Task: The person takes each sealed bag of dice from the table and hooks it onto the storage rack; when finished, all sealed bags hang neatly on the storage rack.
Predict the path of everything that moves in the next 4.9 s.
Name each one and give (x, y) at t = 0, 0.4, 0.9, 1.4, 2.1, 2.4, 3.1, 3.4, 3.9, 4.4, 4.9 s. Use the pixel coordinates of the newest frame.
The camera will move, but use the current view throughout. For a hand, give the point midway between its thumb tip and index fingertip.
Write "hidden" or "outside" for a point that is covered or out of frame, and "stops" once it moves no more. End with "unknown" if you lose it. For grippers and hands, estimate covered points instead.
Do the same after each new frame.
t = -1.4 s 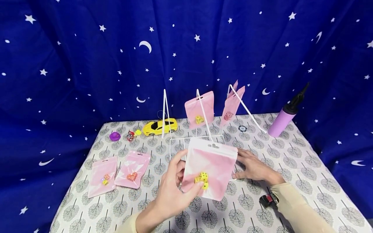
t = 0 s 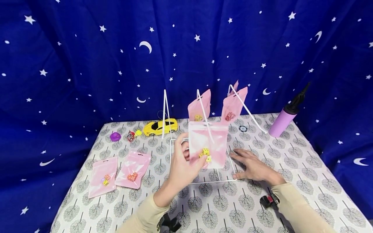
pink bag with yellow dice: (208, 145) (205, 127) (202, 116) (200, 113) stops
left hand: (204, 145) (202, 128) (201, 117) (197, 121) (165, 144) (148, 156) (134, 165) (133, 167) stops

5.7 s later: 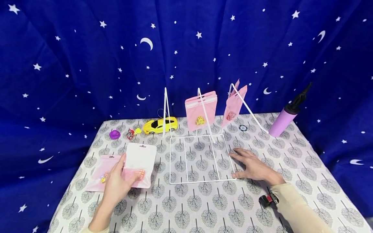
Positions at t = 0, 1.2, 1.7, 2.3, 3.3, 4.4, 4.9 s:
pink bag with orange dice: (139, 166) (163, 169) (161, 162) (162, 159) (165, 134) (167, 114) (166, 112)
left hand: (138, 163) (157, 169) (155, 163) (157, 160) (163, 134) (167, 114) (166, 116)

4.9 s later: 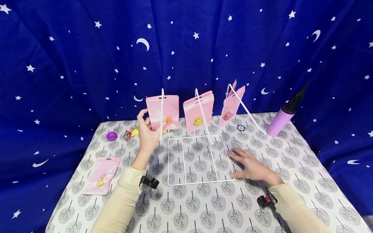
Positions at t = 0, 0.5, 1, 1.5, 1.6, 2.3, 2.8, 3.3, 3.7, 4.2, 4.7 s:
pink bag with multicolored dice: (101, 176) (101, 176) (101, 176) (101, 176) (101, 176) (103, 176) (102, 176) (103, 176) (104, 176) (108, 174) (120, 174)
left hand: (163, 117) (161, 126) (146, 141) (119, 156) (115, 159) (105, 171) (102, 172) (101, 174) (103, 173) (108, 170) (121, 168)

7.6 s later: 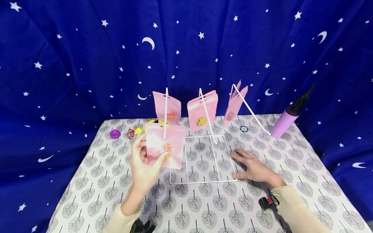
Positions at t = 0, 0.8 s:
pink bag with multicolored dice: (165, 146) (168, 120)
left hand: (162, 144) (168, 117)

